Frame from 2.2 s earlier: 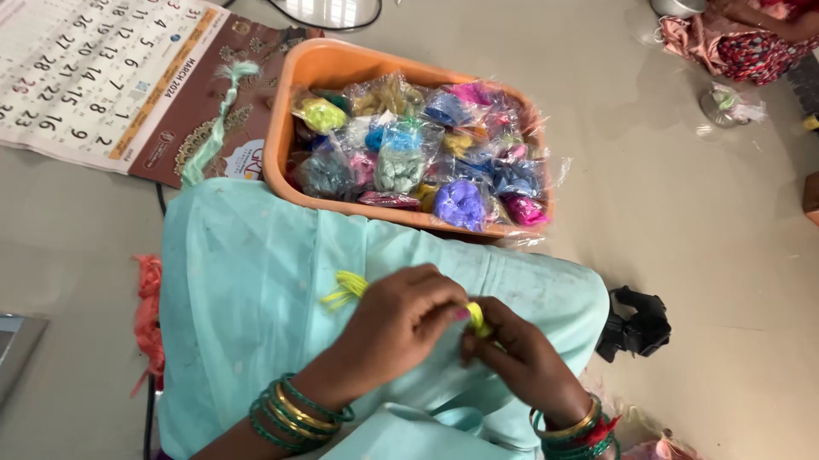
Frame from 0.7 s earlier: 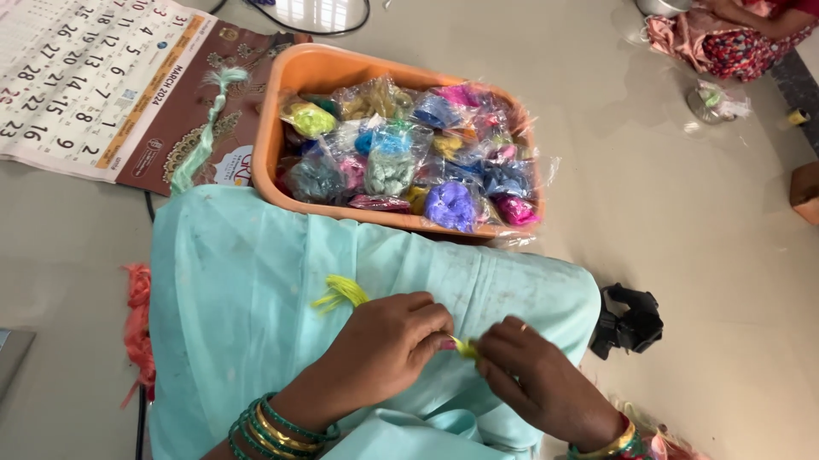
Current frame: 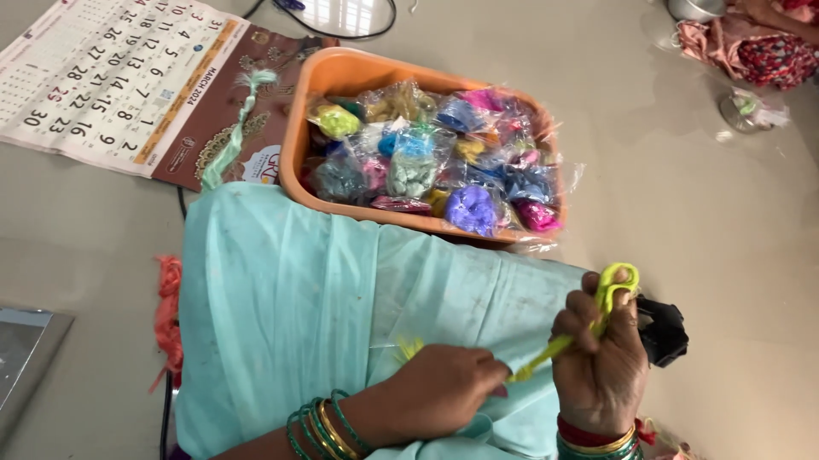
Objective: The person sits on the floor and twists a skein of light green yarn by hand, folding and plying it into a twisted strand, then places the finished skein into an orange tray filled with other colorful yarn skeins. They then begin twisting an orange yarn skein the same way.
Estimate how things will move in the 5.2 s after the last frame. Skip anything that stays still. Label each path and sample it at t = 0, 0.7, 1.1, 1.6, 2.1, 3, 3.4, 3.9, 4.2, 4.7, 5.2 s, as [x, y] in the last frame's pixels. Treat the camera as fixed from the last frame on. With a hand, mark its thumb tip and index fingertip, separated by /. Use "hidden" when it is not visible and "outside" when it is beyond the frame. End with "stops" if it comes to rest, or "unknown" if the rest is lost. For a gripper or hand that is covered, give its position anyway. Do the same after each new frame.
lime yellow-green yarn skein: [563, 340] [555, 319] [502, 337] [494, 354] [607, 367] [553, 366] [550, 371] [495, 370] [510, 362] [491, 353] [471, 366]
small clear plastic bag: hidden hidden hidden hidden [388, 313] [416, 308] [416, 299] [453, 318] [475, 311] [443, 338] [442, 342]
left hand: [493, 397]/[495, 391] [469, 362]/[479, 355] [466, 318]/[466, 292] [483, 409]/[487, 333] [225, 284]/[222, 259] [383, 316]/[387, 296] [388, 293]/[389, 281] [424, 299]/[439, 300] [434, 316]/[440, 323] [441, 308]/[410, 325] [441, 321]/[413, 331]
right hand: [626, 293]/[616, 279] [586, 325]/[567, 301] [535, 329]/[508, 312] [504, 332]/[495, 323] [623, 350]/[613, 335] [562, 352]/[559, 344] [562, 357]/[556, 343] [497, 338]/[489, 336] [512, 334]/[506, 337] [476, 358]/[488, 331] [440, 374]/[467, 343]

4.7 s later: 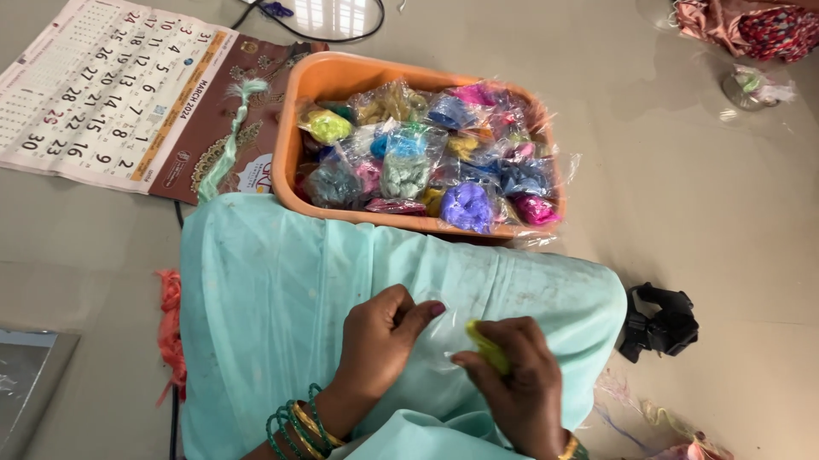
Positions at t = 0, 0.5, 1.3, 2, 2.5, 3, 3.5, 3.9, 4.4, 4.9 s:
lime yellow-green yarn skein: [489, 349] [470, 363] [501, 350] [474, 329] [464, 336] [457, 363] [443, 347] [449, 349] [415, 347] [429, 318]
small clear plastic bag: [442, 336] [441, 340] [472, 345] [450, 348] [456, 348] [455, 363] [439, 350] [447, 350] [416, 348] [429, 314]
left hand: [437, 306]/[408, 324] [439, 319]/[412, 330] [456, 375]/[464, 349] [444, 354]/[446, 350] [431, 353]/[446, 349] [431, 359]/[446, 351] [452, 376]/[434, 307] [443, 374]/[454, 340] [442, 377]/[457, 346] [422, 311]/[420, 304]
right hand: [474, 354]/[485, 326] [440, 372]/[466, 339] [491, 358]/[494, 345] [494, 350]/[476, 304] [481, 352]/[472, 327] [483, 400]/[475, 386] [465, 381]/[458, 364] [475, 378]/[463, 340] [455, 394]/[424, 363] [459, 337]/[476, 295]

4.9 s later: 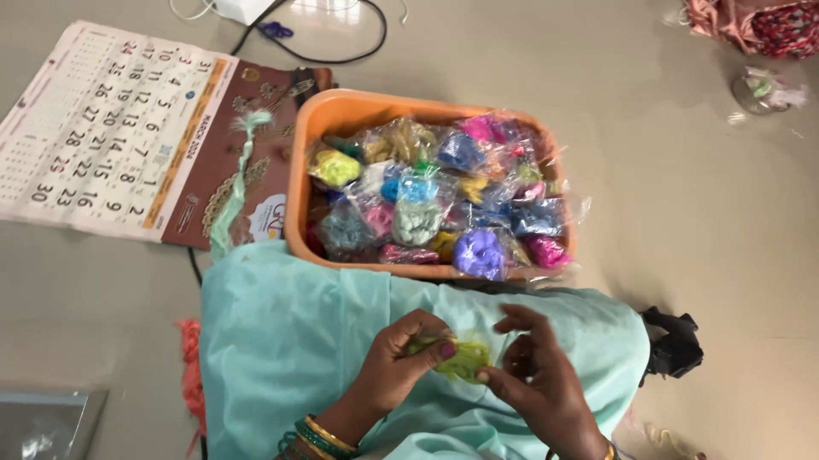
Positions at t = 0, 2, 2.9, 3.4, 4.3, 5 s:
lime yellow-green yarn skein: [461, 358] [520, 219] stops
small clear plastic bag: [461, 353] [522, 219] stops
pale mint green yarn skein: [238, 183] [264, 142] [321, 186] [565, 390] [538, 408] [553, 454]
left hand: [453, 349]/[450, 341] [281, 181]/[263, 157] [277, 163]/[276, 132] [402, 282]/[416, 304] [467, 351]/[474, 347] [496, 414]/[512, 387]
right hand: [489, 372]/[507, 328] [571, 399]/[576, 385] [483, 335]/[485, 299] [608, 402]/[586, 391] [504, 384]/[501, 358] [526, 406]/[515, 393]

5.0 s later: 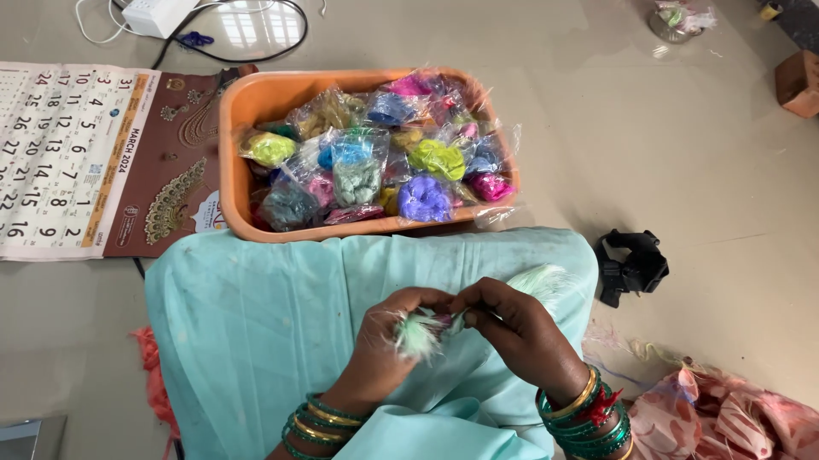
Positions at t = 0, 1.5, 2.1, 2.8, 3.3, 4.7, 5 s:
left hand: [441, 332]/[450, 305] [434, 321]/[439, 322] [438, 320]/[446, 319] [438, 318]/[435, 315] [437, 314]/[436, 317] [425, 301]/[428, 309] [436, 316]/[435, 315]
right hand: [469, 321]/[457, 312] [463, 318]/[459, 303] [471, 321]/[463, 319] [465, 322]/[465, 315] [466, 330]/[461, 322] [481, 323]/[475, 305] [502, 334]/[486, 314]

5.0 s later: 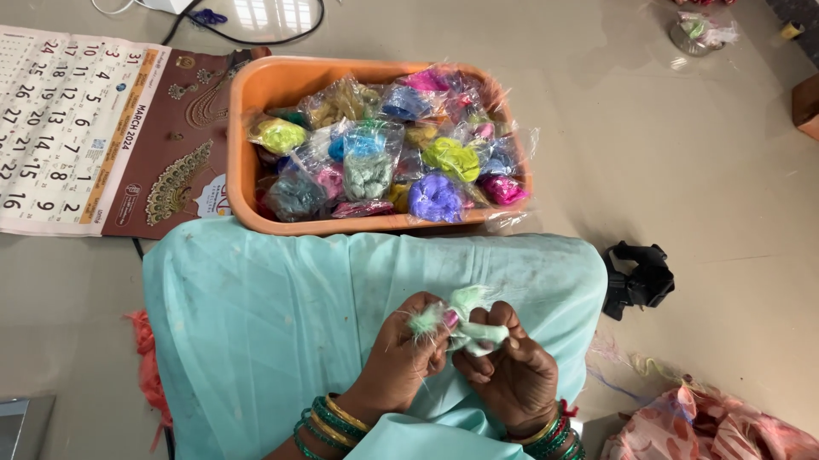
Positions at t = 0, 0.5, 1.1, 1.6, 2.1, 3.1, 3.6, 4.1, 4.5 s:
pale mint green yarn skein: [468, 321] [468, 338] [457, 333] [478, 326] [506, 323] [509, 325] [486, 328] [443, 301] [458, 313]
left hand: [447, 323]/[446, 321] [444, 313]/[440, 317] [434, 313]/[426, 318] [378, 282]/[349, 244] [416, 308]/[416, 276] [395, 278]/[383, 241] [384, 263]/[398, 257] [373, 265]/[383, 265] [440, 330]/[438, 314]
right hand: [515, 345]/[499, 323] [528, 375]/[500, 346] [482, 360]/[490, 350] [636, 298]/[608, 325] [641, 302]/[590, 296] [682, 296]/[651, 322] [588, 337]/[606, 329] [452, 312]/[443, 294] [471, 329]/[459, 328]

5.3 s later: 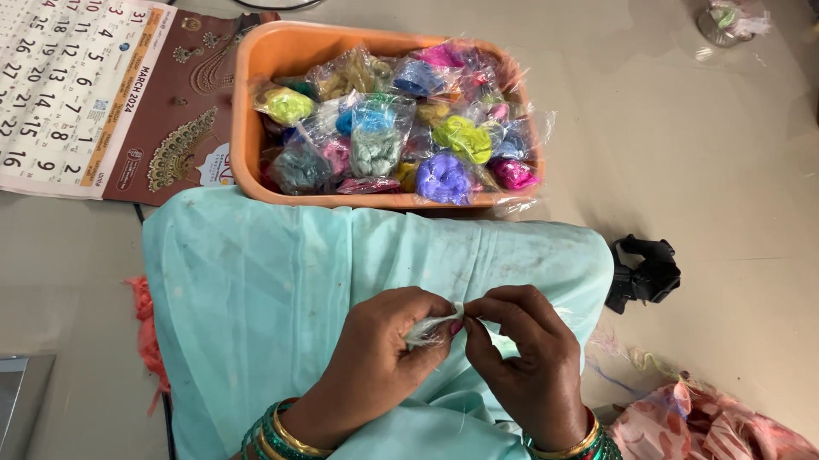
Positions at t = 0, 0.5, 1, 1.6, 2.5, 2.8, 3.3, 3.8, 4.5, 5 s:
pale mint green yarn skein: [458, 317] [474, 331] [459, 327] [469, 333] [473, 334] [470, 329] [468, 329] [468, 334] [469, 320] [455, 331]
left hand: [449, 338]/[446, 313] [455, 349]/[457, 333] [442, 342]/[438, 326] [450, 351]/[455, 329] [441, 344]/[451, 321] [444, 325]/[439, 324] [452, 339]/[452, 323] [449, 341]/[460, 316] [441, 343]/[443, 332] [372, 291]/[345, 225]
right hand: [472, 326]/[475, 308] [498, 334]/[493, 325] [482, 325]/[469, 319] [479, 327]/[477, 321] [519, 344]/[500, 349] [521, 363]/[498, 333] [493, 346]/[491, 324] [480, 337]/[479, 321] [499, 324]/[492, 311] [602, 346]/[589, 329]

